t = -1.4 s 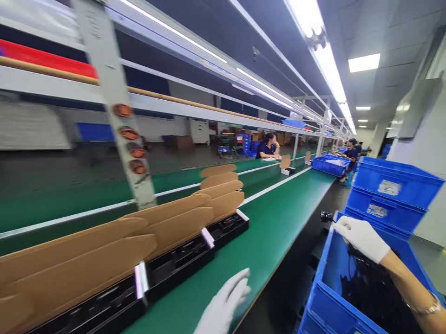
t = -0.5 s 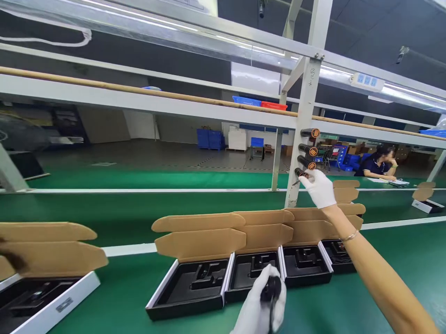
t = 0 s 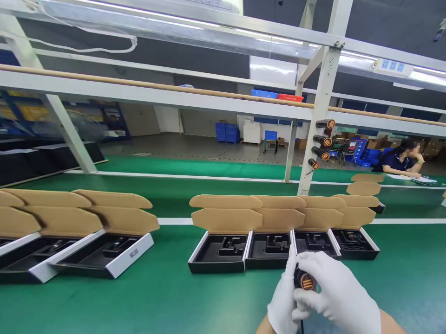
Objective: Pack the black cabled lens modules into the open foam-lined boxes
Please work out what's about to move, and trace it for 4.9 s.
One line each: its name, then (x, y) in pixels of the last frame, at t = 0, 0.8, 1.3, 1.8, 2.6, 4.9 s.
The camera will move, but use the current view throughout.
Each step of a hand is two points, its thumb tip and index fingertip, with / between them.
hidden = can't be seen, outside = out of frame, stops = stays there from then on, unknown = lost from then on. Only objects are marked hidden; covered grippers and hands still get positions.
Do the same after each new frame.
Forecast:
black cabled lens module: (303, 281) (332, 290) (340, 229) (317, 236) (323, 239) hidden
round orange-printed sticker: (307, 282) (324, 242) (330, 226) hidden hidden hidden
right hand: (303, 292)/(293, 273) (335, 298)/(322, 270) (342, 237)/(337, 224) (315, 246)/(311, 233) (327, 238)/(327, 238) unknown

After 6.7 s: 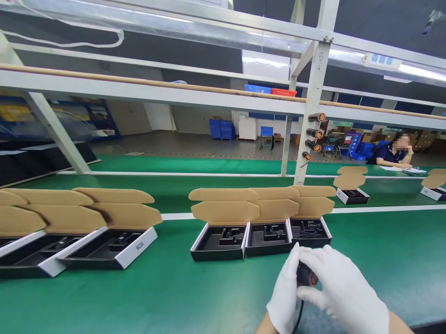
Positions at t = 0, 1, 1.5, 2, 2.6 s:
black cabled lens module: (305, 275) (311, 275) (283, 217) (256, 241) (276, 225)
left hand: (298, 247)/(312, 254) (302, 264)/(293, 261) unknown
right hand: (304, 280)/(297, 267) (315, 288)/(307, 261) (285, 221)/(283, 214) (257, 253)/(247, 230) (277, 226)/(275, 221)

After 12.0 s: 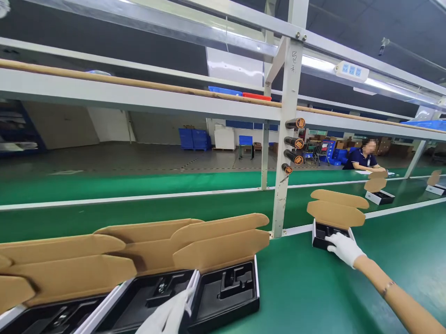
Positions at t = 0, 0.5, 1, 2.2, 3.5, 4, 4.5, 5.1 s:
black cabled lens module: hidden hidden outside outside (257, 275) (244, 270) (248, 287) (239, 289)
open foam-lined box: (331, 238) (292, 212) (343, 230) stops
open foam-lined box: (225, 291) (225, 291) (225, 291) (225, 291) (225, 291) (225, 291) (225, 291) (235, 296)
right hand: (330, 245)/(324, 239) (294, 195)/(293, 194) (287, 171)/(290, 167) outside (258, 272)/(261, 273) (241, 275)/(240, 269) (253, 296)/(260, 283) (238, 320)/(242, 287)

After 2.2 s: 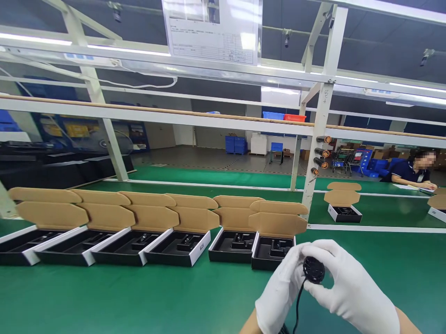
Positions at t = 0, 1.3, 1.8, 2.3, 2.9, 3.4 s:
black cabled lens module: (314, 269) (286, 247) (282, 229) (280, 250) (273, 252) (283, 257)
open foam-lined box: (273, 252) (273, 252) (273, 252) (273, 252) (273, 250) (285, 255)
open foam-lined box: (125, 248) (125, 248) (125, 248) (125, 248) (125, 248) (137, 245)
right hand: (312, 278)/(300, 254) (287, 244)/(289, 247) (280, 231)/(280, 229) (283, 258)/(287, 253) (272, 272)/(274, 253) (290, 275)/(287, 255)

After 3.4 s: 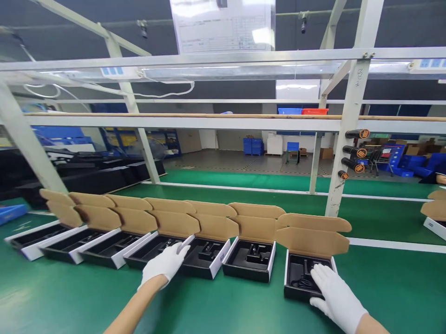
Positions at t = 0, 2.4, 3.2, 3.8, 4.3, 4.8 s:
black cabled lens module: hidden hidden (347, 291) (337, 285) (327, 280) (373, 333)
open foam-lined box: (310, 277) (408, 275) (398, 265) (439, 231) stops
open foam-lined box: (157, 252) (246, 253) stops
round orange-printed sticker: hidden hidden hidden hidden (346, 182) outside
left hand: (187, 244)/(184, 245) outside (358, 288)/(357, 291) unknown

